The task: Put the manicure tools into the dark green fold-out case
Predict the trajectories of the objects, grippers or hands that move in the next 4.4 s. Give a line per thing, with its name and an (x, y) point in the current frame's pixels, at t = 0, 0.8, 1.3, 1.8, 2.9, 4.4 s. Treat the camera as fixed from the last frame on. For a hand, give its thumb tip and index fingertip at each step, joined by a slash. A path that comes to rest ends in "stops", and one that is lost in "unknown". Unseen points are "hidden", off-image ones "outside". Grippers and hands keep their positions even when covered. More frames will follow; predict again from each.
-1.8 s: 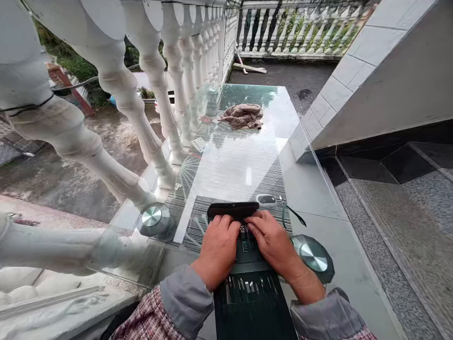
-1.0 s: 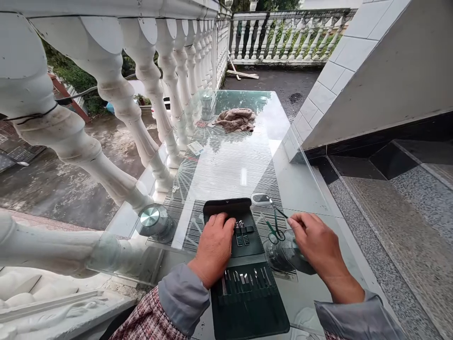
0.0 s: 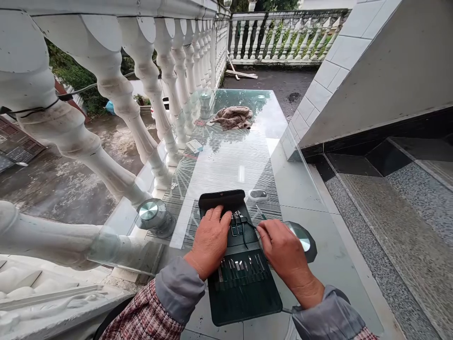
small green-handled scissors: (269, 224) (269, 224) hidden hidden (342, 228) (237, 246)
right hand: (262, 226)/(261, 230) (274, 225)/(273, 229) (266, 220)/(267, 224) (267, 222)/(268, 221) (347, 230)/(341, 222) (248, 262)/(241, 267)

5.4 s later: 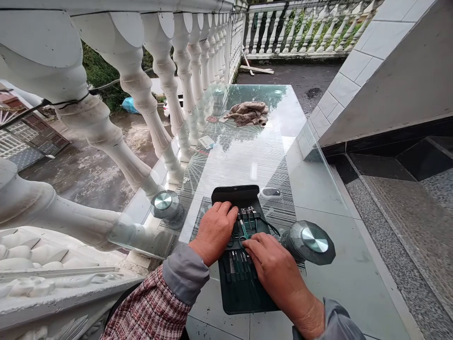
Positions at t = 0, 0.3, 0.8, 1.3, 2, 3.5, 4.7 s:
left hand: (232, 217)/(237, 210) (232, 218)/(235, 211) (230, 218)/(236, 211) (228, 216)/(234, 205) (228, 217)/(236, 205) (227, 218)/(237, 205) (212, 231)/(220, 221)
right hand: (252, 246)/(244, 248) (249, 242)/(243, 246) (249, 240)/(245, 246) (246, 245)/(246, 245) (259, 238)/(258, 230) (283, 230)/(284, 223) (282, 281)/(278, 265)

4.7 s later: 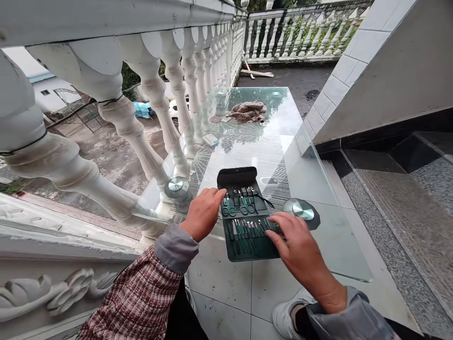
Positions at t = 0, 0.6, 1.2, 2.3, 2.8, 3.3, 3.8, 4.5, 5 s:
left hand: (218, 199)/(225, 193) (223, 220)/(231, 213) (253, 293)/(257, 280) (260, 266)/(270, 254) (259, 268)/(274, 258) (261, 269)/(274, 260) (257, 267)/(273, 260) (284, 289)/(291, 285) (282, 271)/(289, 272)
right hand: (272, 229)/(269, 220) (265, 241)/(268, 227) (298, 234)/(296, 221) (270, 211)/(262, 212) (276, 212)/(270, 214) (272, 212)/(266, 216) (271, 215)/(264, 217) (270, 213)/(263, 217) (267, 215)/(263, 220)

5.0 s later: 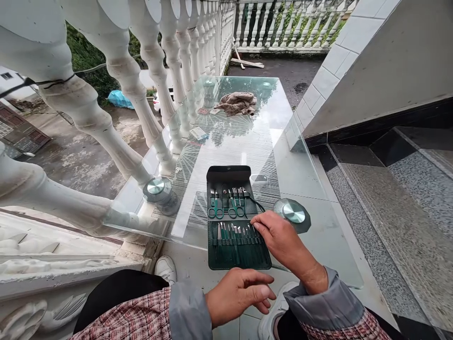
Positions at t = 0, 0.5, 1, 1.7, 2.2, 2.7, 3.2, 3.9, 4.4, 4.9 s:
few slim green manicure picks: (253, 235) (249, 241) (248, 241) (248, 241) (251, 231) (297, 224) stops
bunch of slim green manicure tools: (242, 236) (237, 241) (235, 242) (236, 243) (236, 240) (233, 240) (234, 241) stops
bunch of green steel-tipped manicure tools: (231, 239) (224, 242) (223, 242) (223, 243) (222, 240) (219, 240) (220, 241) (223, 242) stops
green-handled steel nail file: (219, 238) (212, 239) (211, 239) (211, 240) (211, 237) (210, 236) (210, 237) (212, 239) stops
left hand: (273, 292)/(280, 287) (254, 266)/(261, 274) (251, 266)/(257, 277) (252, 268)/(259, 290) (253, 265)/(260, 287) (253, 266)/(261, 289) (254, 266)/(262, 291) (242, 261)/(252, 276) (243, 264)/(255, 289) (246, 266)/(257, 290)
right hand: (256, 222)/(251, 227) (251, 227)/(246, 234) (250, 225)/(244, 229) (243, 229)/(249, 237) (249, 210)/(255, 216) (293, 207)/(300, 213) (294, 204)/(293, 210) (251, 225)/(246, 228) (231, 232)/(232, 239) (230, 233)/(234, 241)

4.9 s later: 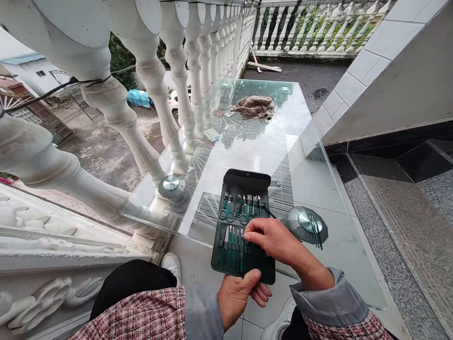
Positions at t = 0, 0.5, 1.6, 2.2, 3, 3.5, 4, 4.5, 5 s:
bunch of slim green manicure tools: (247, 246) (248, 240) (307, 228) stops
bunch of green steel-tipped manicure tools: (236, 246) (235, 246) (235, 243) (237, 244) (238, 246) (241, 226) (304, 227) stops
left hand: (260, 269)/(269, 295) (263, 271)/(270, 296) (264, 270)/(269, 295) (239, 260)/(242, 267) (239, 263)/(247, 272) (244, 268)/(254, 290) (247, 266)/(254, 291) (248, 266)/(256, 290) (246, 267)/(253, 279)
right hand: (245, 234)/(248, 242) (246, 223)/(251, 231) (307, 208)/(304, 210) (246, 224)/(240, 229) (232, 229)/(236, 233) (241, 207)/(245, 211) (308, 214)/(314, 220) (301, 207)/(301, 205) (243, 235)/(248, 245)

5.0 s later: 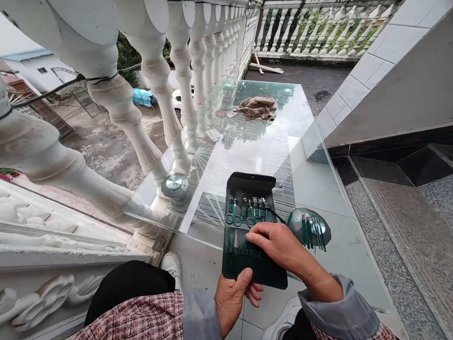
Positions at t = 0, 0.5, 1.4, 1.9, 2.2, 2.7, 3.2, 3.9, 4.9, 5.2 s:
thin green manicure tool: (248, 246) (291, 219) (297, 224) (300, 227) (300, 227) (300, 227) (300, 227) hidden hidden hidden
green-handled steel nail file: (236, 246) (236, 243) (235, 244) (235, 245) (237, 245) (239, 238) (253, 219) (298, 223) hidden hidden
left hand: (250, 267)/(256, 279) (254, 267)/(261, 285) (243, 263)/(255, 271) (241, 260)/(251, 277) (245, 265)/(254, 280) (246, 264)/(259, 285) (254, 262)/(261, 284) (254, 262)/(261, 279) (252, 263)/(262, 276) (258, 269)/(270, 294)
right hand: (248, 235)/(252, 245) (294, 202)/(293, 210) (299, 221)/(296, 224) (241, 227)/(236, 223) (232, 230)/(229, 227) (237, 218)/(236, 219) (256, 199)/(255, 201) (297, 206)/(295, 207) (300, 217)/(295, 218) (286, 213)/(284, 215)

